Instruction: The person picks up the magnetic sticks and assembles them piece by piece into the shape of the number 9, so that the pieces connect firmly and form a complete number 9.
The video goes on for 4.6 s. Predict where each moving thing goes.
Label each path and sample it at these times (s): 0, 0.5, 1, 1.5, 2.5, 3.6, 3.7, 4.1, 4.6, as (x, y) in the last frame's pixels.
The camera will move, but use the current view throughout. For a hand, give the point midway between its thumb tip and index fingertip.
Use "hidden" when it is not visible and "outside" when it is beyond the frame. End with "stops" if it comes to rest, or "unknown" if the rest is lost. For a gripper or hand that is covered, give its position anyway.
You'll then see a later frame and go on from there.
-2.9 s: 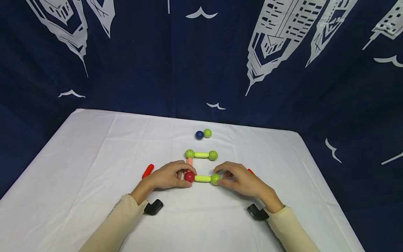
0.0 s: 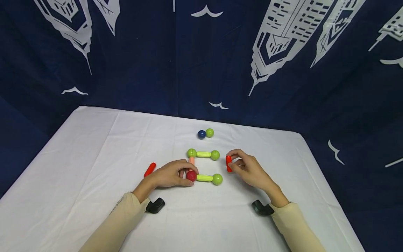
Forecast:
red magnetic stick: (229, 164) (222, 164) (218, 166) (216, 165) stops
left hand: (200, 180) (199, 180) (199, 180) (200, 179) (199, 174) (197, 173) (195, 170) (171, 168) (158, 177)
right hand: (232, 162) (225, 162) (222, 163) (221, 157) stops

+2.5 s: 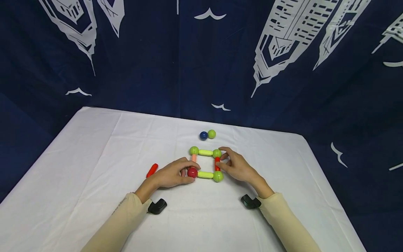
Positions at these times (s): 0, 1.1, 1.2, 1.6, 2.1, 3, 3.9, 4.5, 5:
red magnetic stick: (152, 170) (152, 170) (152, 170) (152, 171) (153, 172) (202, 192) (221, 190) stops
left hand: (201, 175) (199, 174) (197, 171) (173, 169) (160, 177) (207, 198) (226, 195) (223, 181) (221, 178)
right hand: (222, 157) (220, 158) (221, 158) (221, 157) (221, 158) (221, 157) (222, 158) (222, 157) (223, 134)

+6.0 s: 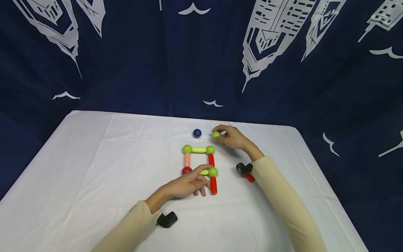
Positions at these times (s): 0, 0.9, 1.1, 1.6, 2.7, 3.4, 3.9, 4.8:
green magnetic ball: (215, 135) (217, 200) (214, 200) stops
red magnetic stick: (249, 177) (249, 177) (249, 177) (249, 177) (249, 177) (245, 173) (224, 173) (201, 190)
left hand: (214, 175) (214, 175) (214, 175) (212, 176) (196, 165) stops
right hand: (218, 136) (219, 203) (217, 203) (216, 203) (235, 177) (245, 174) (225, 175) (200, 193)

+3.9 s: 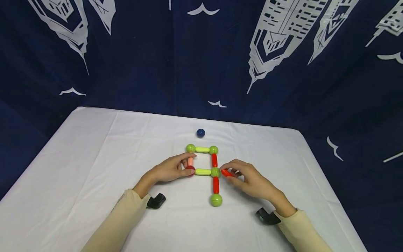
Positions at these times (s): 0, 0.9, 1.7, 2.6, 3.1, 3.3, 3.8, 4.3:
red magnetic stick: (228, 174) (204, 190) (202, 198) stops
left hand: (199, 165) (200, 164) (199, 164) (199, 165) (199, 164) (197, 158) (206, 132) (203, 136)
right hand: (228, 175) (203, 192) (202, 200) (211, 167) (215, 161) stops

